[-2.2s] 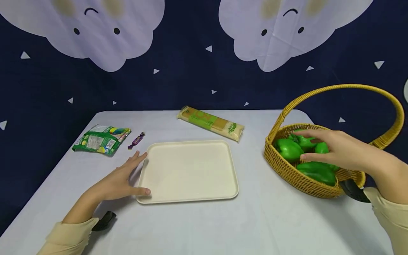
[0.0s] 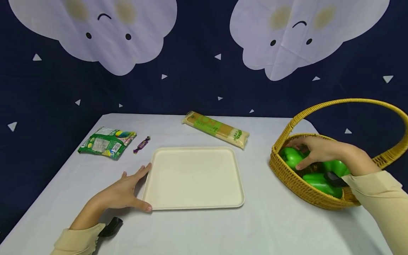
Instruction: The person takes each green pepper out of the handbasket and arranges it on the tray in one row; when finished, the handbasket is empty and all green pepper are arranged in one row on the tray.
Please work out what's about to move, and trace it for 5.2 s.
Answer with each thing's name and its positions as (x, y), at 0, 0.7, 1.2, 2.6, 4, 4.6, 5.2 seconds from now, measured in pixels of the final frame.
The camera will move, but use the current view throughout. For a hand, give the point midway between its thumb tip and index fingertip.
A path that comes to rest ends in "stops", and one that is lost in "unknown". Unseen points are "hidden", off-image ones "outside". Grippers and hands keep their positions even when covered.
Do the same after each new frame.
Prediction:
green bell pepper: (293, 158) (302, 151) (306, 144) (226, 142) (169, 156) (165, 159) (163, 160)
right hand: (292, 158) (307, 148) (313, 142) (232, 142) (174, 155) (170, 158) (167, 159)

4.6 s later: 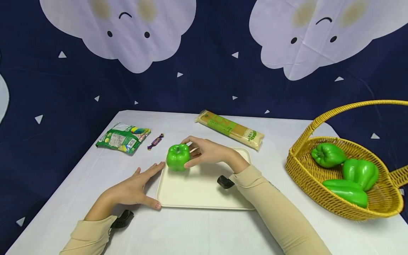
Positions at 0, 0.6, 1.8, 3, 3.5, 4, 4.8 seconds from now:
right hand: (183, 156) (180, 157) (179, 156) (203, 150) (229, 147) (263, 141) (313, 145)

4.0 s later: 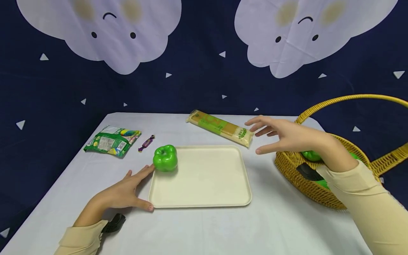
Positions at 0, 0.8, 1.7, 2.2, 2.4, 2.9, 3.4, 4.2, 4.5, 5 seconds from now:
green bell pepper: (312, 154) (312, 154) (312, 154) (314, 148) (313, 148) (313, 148) (312, 148) (313, 143) (320, 139) (331, 133)
left hand: (156, 186) (155, 187) (155, 190) (155, 190) (155, 190) (155, 190) (155, 190) (156, 199) stops
right hand: (251, 138) (299, 140) (316, 141) (319, 147) (318, 147) (317, 148) (316, 147) (319, 143) (325, 138) (339, 134)

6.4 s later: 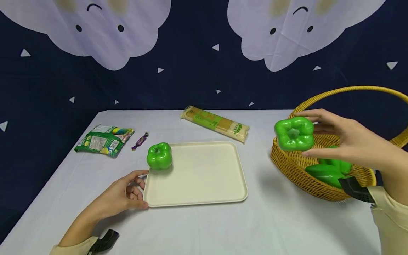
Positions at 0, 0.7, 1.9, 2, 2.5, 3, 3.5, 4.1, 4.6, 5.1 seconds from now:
green bell pepper: (295, 134) (258, 139) (211, 145) (208, 145) (200, 145) (193, 147) (187, 150) (186, 151) stops
right hand: (300, 136) (262, 142) (215, 145) (212, 145) (204, 145) (196, 148) (191, 150) (189, 150) stops

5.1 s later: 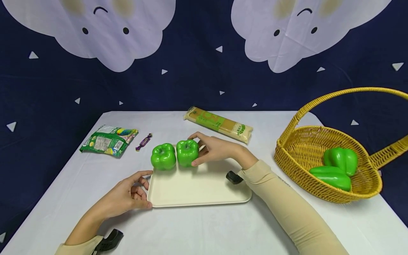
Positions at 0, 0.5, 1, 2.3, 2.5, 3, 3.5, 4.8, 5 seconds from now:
right hand: (190, 152) (193, 150) (206, 145) (250, 137) (257, 135) (271, 133) (290, 144) (315, 170) (317, 175)

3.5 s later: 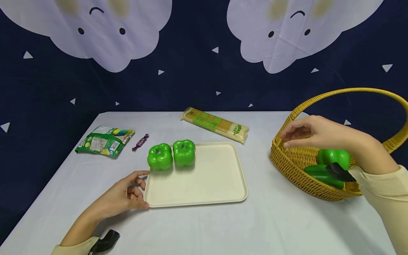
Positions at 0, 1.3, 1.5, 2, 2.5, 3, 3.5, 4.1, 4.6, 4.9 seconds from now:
long green bell pepper: (324, 176) (324, 176) (323, 176) (319, 173) (315, 170) (315, 171) (314, 169) (305, 155) (300, 148) (300, 145)
right hand: (285, 143) (310, 169) (312, 173) (309, 173) (309, 170) (316, 172) (316, 171) (307, 152) (304, 146) (305, 142)

